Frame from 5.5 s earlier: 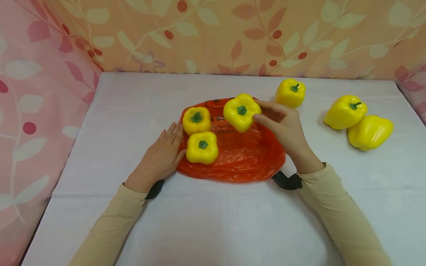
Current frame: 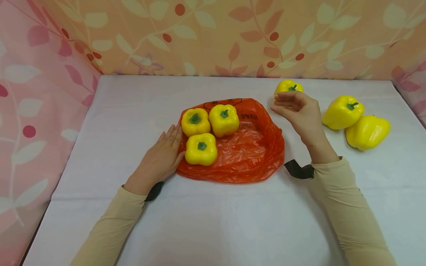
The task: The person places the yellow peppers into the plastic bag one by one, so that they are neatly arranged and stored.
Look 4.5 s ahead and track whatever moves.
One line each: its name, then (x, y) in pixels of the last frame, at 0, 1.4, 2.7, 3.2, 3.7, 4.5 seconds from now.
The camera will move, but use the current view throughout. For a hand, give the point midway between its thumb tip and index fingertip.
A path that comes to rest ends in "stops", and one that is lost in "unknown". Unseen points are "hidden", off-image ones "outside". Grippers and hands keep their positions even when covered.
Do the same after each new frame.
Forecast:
right hand: (274, 101) (295, 88) (293, 92) (293, 91) (292, 89) (289, 89)

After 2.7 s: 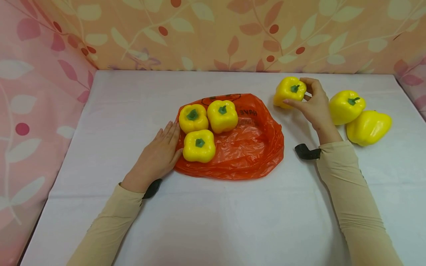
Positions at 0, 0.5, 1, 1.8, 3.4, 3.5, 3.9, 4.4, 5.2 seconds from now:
yellow bell pepper: (290, 92) (289, 91) (289, 89) (285, 88) (254, 121) (251, 124) (242, 133) (237, 140) (231, 144)
right hand: (293, 88) (293, 86) (292, 85) (289, 84) (257, 121) (255, 123) (245, 133) (238, 139) (234, 144)

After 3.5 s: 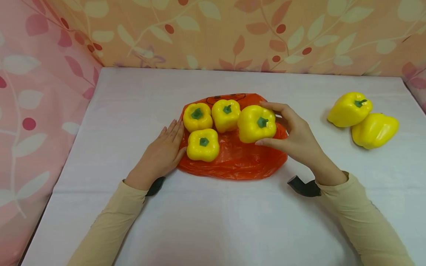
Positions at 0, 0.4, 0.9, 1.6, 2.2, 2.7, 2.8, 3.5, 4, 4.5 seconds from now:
yellow bell pepper: (256, 124) (247, 133) (241, 140) (235, 144) stops
right hand: (260, 123) (249, 133) (242, 139) (238, 144) (237, 142) (238, 142) (238, 142) (252, 130) (272, 113) (303, 103)

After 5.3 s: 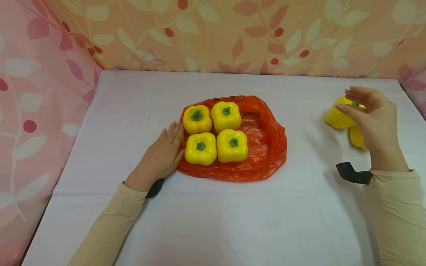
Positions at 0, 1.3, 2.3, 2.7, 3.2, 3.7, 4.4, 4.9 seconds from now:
yellow bell pepper: (342, 113) (342, 113) (345, 110) (340, 105) (328, 102) (315, 103) (291, 104) (275, 107)
right hand: (343, 96) (362, 95) (353, 97) (349, 93) (334, 94) (321, 97) (295, 98) (279, 101)

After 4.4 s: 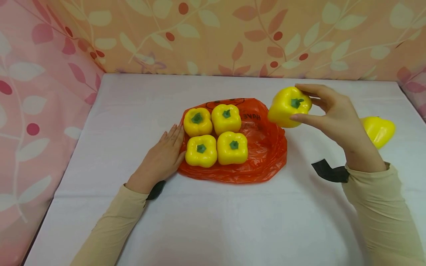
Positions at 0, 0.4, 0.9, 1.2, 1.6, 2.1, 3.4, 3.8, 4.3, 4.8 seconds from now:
yellow bell pepper: (290, 106) (275, 109) (261, 115) (257, 118) stops
right hand: (295, 100) (278, 104) (262, 110) (257, 114) (257, 114) (255, 115) (269, 112) (287, 112) (318, 112) (351, 106)

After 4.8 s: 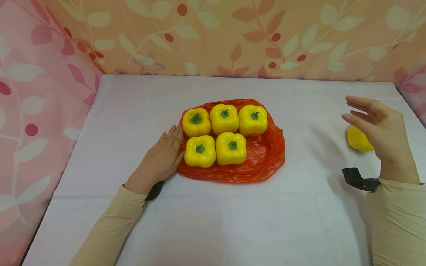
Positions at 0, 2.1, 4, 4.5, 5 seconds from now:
yellow bell pepper: (360, 138) (368, 134) (297, 125) (274, 138) (266, 143)
right hand: (347, 107) (374, 123) (300, 121) (277, 135) (268, 140)

